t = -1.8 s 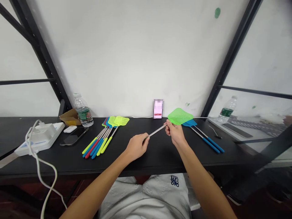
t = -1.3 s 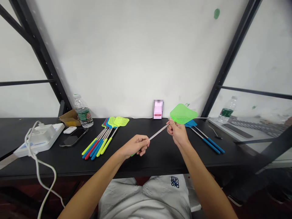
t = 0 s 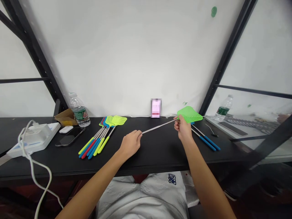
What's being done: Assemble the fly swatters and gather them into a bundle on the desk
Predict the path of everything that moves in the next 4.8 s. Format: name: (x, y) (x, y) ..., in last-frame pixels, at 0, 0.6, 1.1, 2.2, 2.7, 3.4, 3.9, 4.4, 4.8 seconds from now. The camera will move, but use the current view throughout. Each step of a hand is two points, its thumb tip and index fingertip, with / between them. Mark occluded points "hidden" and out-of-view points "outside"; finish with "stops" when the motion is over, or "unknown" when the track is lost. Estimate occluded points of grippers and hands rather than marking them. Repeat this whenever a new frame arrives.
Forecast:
green fly swatter: (164, 124) (163, 124) (163, 124) (164, 125) (158, 126) (158, 126) (157, 127) (129, 108) (98, 104)
left hand: (141, 135)/(142, 137) (141, 135)/(142, 138) (142, 135)/(143, 136) (143, 136)/(144, 137) (143, 136)/(145, 138) (143, 136)/(145, 138) (144, 137)/(145, 138) (123, 121)/(123, 122) (100, 116)/(101, 119)
right hand: (179, 114)/(176, 119) (174, 116)/(173, 121) (171, 116)/(169, 122) (179, 115)/(176, 120) (166, 119)/(164, 123) (165, 119)/(163, 124) (164, 118)/(162, 124) (178, 116)/(178, 119) (207, 114)/(206, 118)

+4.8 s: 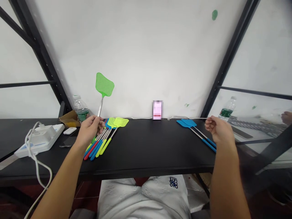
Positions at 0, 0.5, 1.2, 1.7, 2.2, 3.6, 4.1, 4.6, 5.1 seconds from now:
green fly swatter: (101, 106) (111, 115) (121, 131) (119, 131) (118, 131) (117, 134) stops
blue fly swatter: (197, 134) (197, 134) (191, 133) (186, 134) (183, 132) (164, 122) (159, 128) stops
left hand: (102, 118)/(103, 121) (109, 126)/(108, 128) (118, 136)/(116, 140) (117, 136)/(115, 139) (115, 137)/(113, 136) (152, 144)/(151, 143) (150, 142)/(147, 148) (146, 138)/(144, 143) (146, 138)/(143, 144)
right hand: (209, 116)/(208, 120) (199, 121)/(199, 125) (187, 134)/(191, 133) (186, 138)/(189, 138) (184, 134)/(188, 138) (156, 125)/(154, 132) (163, 120)/(160, 126) (161, 122)/(160, 126) (161, 122)/(161, 126)

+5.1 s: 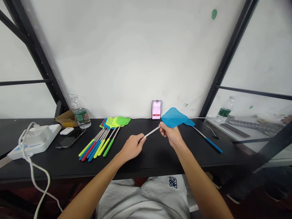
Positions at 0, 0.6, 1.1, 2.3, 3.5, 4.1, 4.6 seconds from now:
left hand: (145, 138)/(142, 144) (146, 138)/(142, 145) (144, 138)/(142, 144) (143, 140)/(141, 142) (143, 139)/(142, 141) (142, 138)/(142, 140) (153, 132)/(152, 136)
right hand: (160, 122)/(160, 126) (162, 122)/(162, 126) (168, 119)/(169, 123) (171, 118)/(170, 123) (165, 121)/(163, 125) (165, 121)/(163, 126) (162, 122)/(163, 131)

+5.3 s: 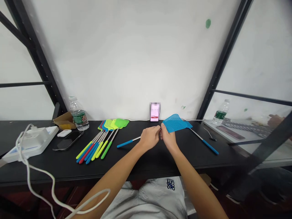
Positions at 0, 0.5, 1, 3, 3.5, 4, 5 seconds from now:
blue fly swatter: (154, 131) (155, 130) (156, 131) (153, 131) (159, 128) stops
left hand: (158, 131)/(159, 134) (159, 129)/(160, 133) (159, 131)/(160, 132) (156, 131)/(157, 133) (155, 131)/(154, 131) (143, 136)/(142, 140) (144, 136)/(142, 142)
right hand: (162, 123)/(163, 132) (165, 122)/(164, 131) (173, 122)/(170, 128) (162, 124)/(161, 133) unknown

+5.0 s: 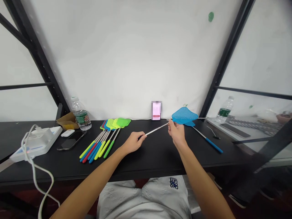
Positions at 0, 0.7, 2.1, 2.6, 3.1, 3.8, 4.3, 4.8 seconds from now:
blue fly swatter: (162, 126) (156, 125) (156, 123) (158, 125) (162, 126) (159, 129) stops
left hand: (146, 136)/(144, 141) (141, 133)/(140, 137) (141, 133)/(140, 137) (143, 134)/(142, 139) (146, 137)/(145, 141) (148, 138)/(147, 142) stops
right hand: (169, 119)/(169, 126) (189, 117)/(194, 113) (190, 120)/(186, 120) (180, 121)/(179, 123) (171, 120)/(171, 128) (165, 121)/(168, 130) (163, 122)/(167, 132) (163, 123)/(166, 132)

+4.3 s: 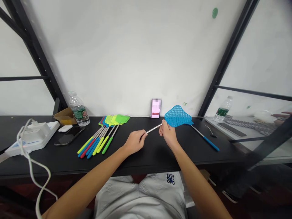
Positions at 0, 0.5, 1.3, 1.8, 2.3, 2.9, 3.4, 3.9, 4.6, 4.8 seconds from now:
blue fly swatter: (158, 126) (158, 126) (137, 120) (116, 127) (114, 129) stops
blue fly swatter: (199, 132) (199, 132) (199, 132) (198, 131) (194, 132) (194, 131) (193, 125) (182, 125) (157, 125) (157, 125)
left hand: (146, 134)/(146, 139) (146, 136)/(145, 139) (135, 130)/(132, 137) (114, 132)/(111, 136) (112, 134)/(109, 136) (113, 132)/(109, 136) (114, 130)/(109, 135) (137, 131)/(132, 133) (142, 136)/(144, 138) (143, 136)/(142, 141)
right hand: (162, 119)/(165, 129) (162, 120)/(165, 129) (171, 123)/(174, 126) (195, 132)/(201, 130) (196, 137)/(196, 135) (194, 135)/(195, 136) (193, 130)/(194, 133) unknown

